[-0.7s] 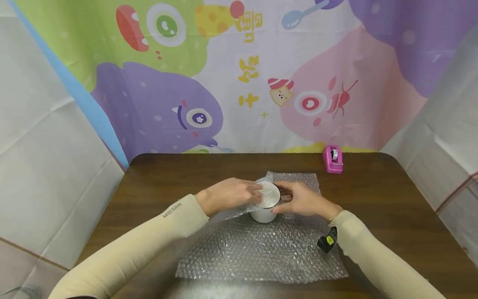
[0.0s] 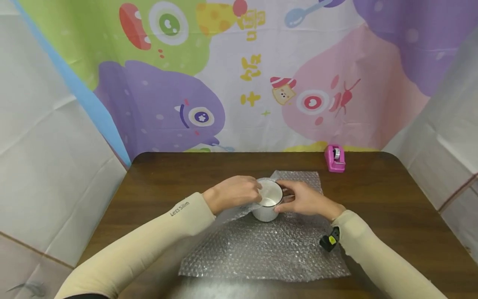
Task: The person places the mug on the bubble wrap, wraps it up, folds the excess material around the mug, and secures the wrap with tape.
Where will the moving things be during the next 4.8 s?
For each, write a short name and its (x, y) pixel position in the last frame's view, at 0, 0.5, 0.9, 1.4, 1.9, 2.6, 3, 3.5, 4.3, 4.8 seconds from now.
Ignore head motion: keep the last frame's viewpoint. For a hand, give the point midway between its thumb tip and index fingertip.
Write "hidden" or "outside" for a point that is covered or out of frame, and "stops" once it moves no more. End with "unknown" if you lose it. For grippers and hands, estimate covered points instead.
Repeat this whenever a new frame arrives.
right hand: (270, 192) (269, 192) (274, 196) (288, 206) (305, 231) (321, 258) (322, 266) (325, 266) (330, 251) (324, 256)

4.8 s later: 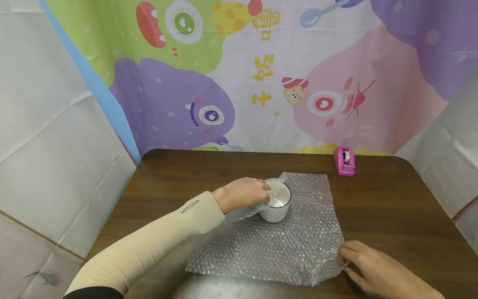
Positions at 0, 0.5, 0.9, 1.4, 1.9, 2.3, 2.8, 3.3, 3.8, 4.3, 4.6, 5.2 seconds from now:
clear bubble wrap sheet: (274, 236) (275, 235) (275, 235) (274, 234) (274, 234) (273, 230) (269, 228) (265, 227) stops
right hand: (333, 260) (332, 256) (331, 254) (329, 245) (325, 234) (323, 228) (319, 213) (314, 203) (309, 201) (308, 200) (306, 201) (302, 205)

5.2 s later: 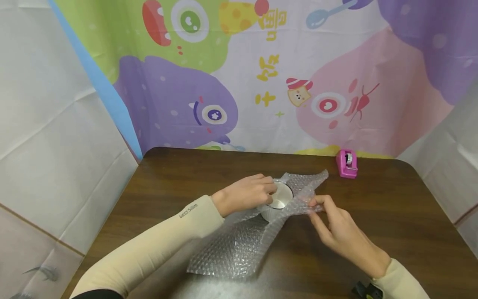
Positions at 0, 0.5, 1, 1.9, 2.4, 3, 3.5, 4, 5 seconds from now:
left hand: (262, 198) (261, 194) (257, 194) (256, 195) (254, 195) (254, 196) (253, 194) (253, 194) (253, 202)
right hand: (305, 206) (300, 206) (296, 205) (282, 214) (279, 212) (278, 199) (275, 198) (273, 201) (280, 206)

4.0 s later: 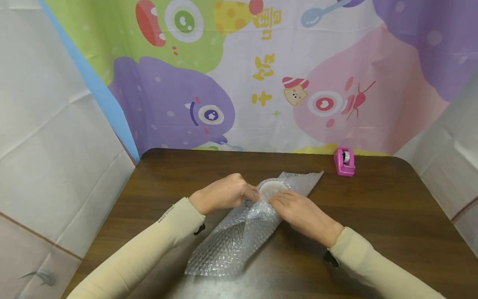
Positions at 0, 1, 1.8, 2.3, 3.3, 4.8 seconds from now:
left hand: (251, 194) (251, 202) (238, 232) (228, 250) (216, 267) (207, 246)
right hand: (271, 201) (278, 205) stops

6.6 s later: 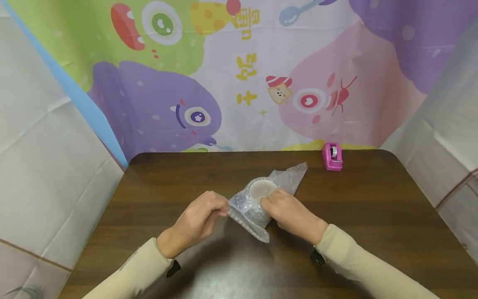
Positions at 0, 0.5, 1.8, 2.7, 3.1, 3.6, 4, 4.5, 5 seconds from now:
clear bubble wrap sheet: (256, 208) (257, 206) (259, 201) (262, 200) stops
left hand: (226, 206) (229, 197) (247, 173) (253, 176) (252, 188) (250, 201) (246, 204) (247, 204) (252, 203)

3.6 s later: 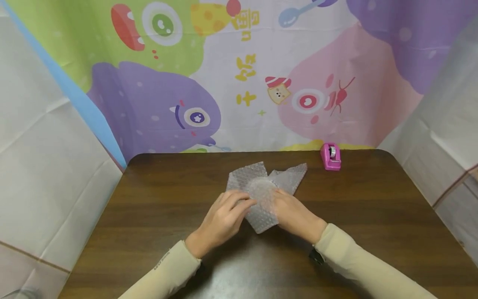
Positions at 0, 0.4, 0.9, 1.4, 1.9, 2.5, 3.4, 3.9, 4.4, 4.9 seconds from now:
right hand: (263, 203) (271, 200) (274, 196) (276, 197) (274, 197) (275, 197) (275, 195) (279, 194) (287, 194) (290, 195)

